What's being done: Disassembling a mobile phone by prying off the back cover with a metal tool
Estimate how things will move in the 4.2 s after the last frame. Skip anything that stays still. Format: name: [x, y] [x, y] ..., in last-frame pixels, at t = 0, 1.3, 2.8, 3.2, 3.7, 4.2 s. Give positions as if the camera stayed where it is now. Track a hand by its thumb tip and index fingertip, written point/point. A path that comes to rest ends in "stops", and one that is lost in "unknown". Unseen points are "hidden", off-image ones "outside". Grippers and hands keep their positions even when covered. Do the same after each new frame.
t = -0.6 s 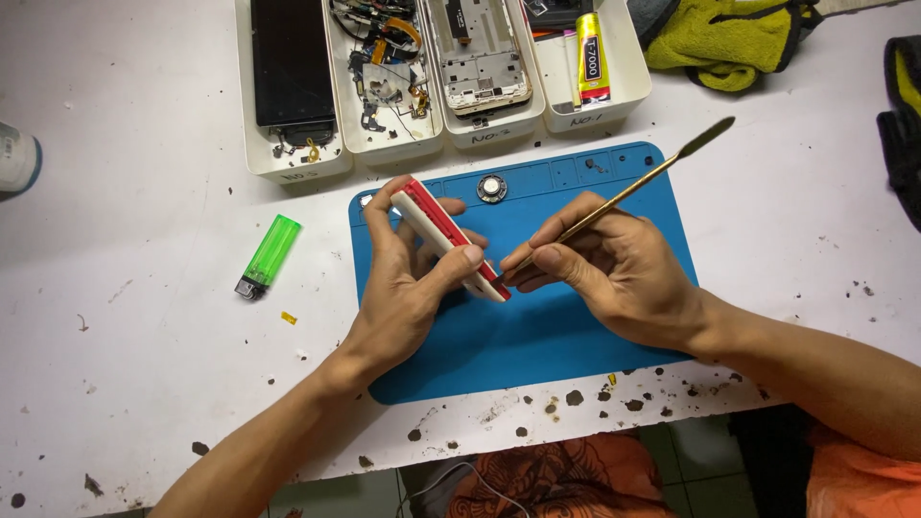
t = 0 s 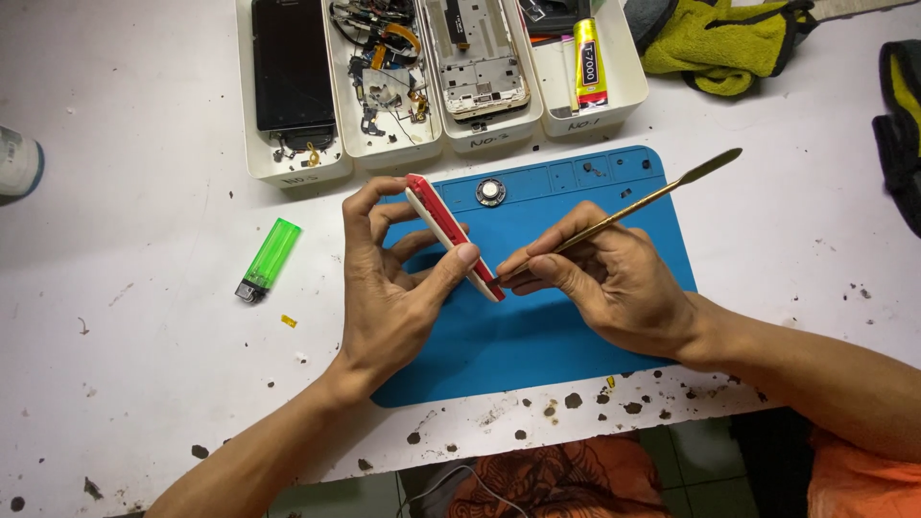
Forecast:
white and red mobile phone: [452, 236] [450, 244] [506, 298] [507, 290] [515, 275] [509, 256]
gold metal pry tool: [619, 216] [512, 272] hidden [570, 258] stops
left hand: [474, 252]/[413, 189] [462, 299]/[448, 234] [504, 336]/[517, 317] [503, 333]/[522, 310] [484, 324]/[496, 257] [472, 318]/[494, 246]
right hand: [535, 269]/[534, 256] [548, 294]/[518, 267] [503, 338]/[517, 257] [503, 327]/[514, 248] [532, 299]/[539, 220] [527, 272]/[524, 185]

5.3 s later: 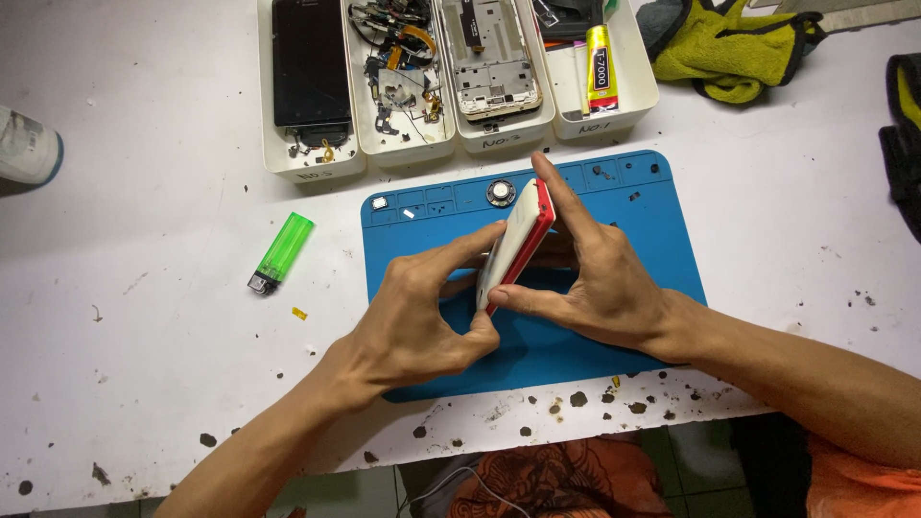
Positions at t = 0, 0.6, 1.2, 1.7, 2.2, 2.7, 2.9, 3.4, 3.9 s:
white and red mobile phone: [515, 245] [518, 254] [479, 274] [497, 296] [534, 272] stops
gold metal pry tool: [579, 257] [579, 257] [579, 257] [530, 236] [583, 139] [582, 140] [583, 150] [477, 325] [405, 319]
left hand: [480, 314]/[505, 222] [486, 316]/[507, 218] [436, 325]/[459, 251] [449, 335]/[482, 271] [492, 309]/[519, 261] [490, 310]/[511, 267] [496, 318]/[523, 241] [484, 254]/[495, 246] [410, 267]/[397, 233]
right hand: [497, 301]/[539, 152] [504, 304]/[525, 164] [567, 273]/[537, 218] [565, 237]/[546, 207] [603, 175]/[571, 155] [595, 183]/[568, 159] [594, 193]/[566, 176] [504, 337]/[482, 328] [571, 308]/[534, 230]

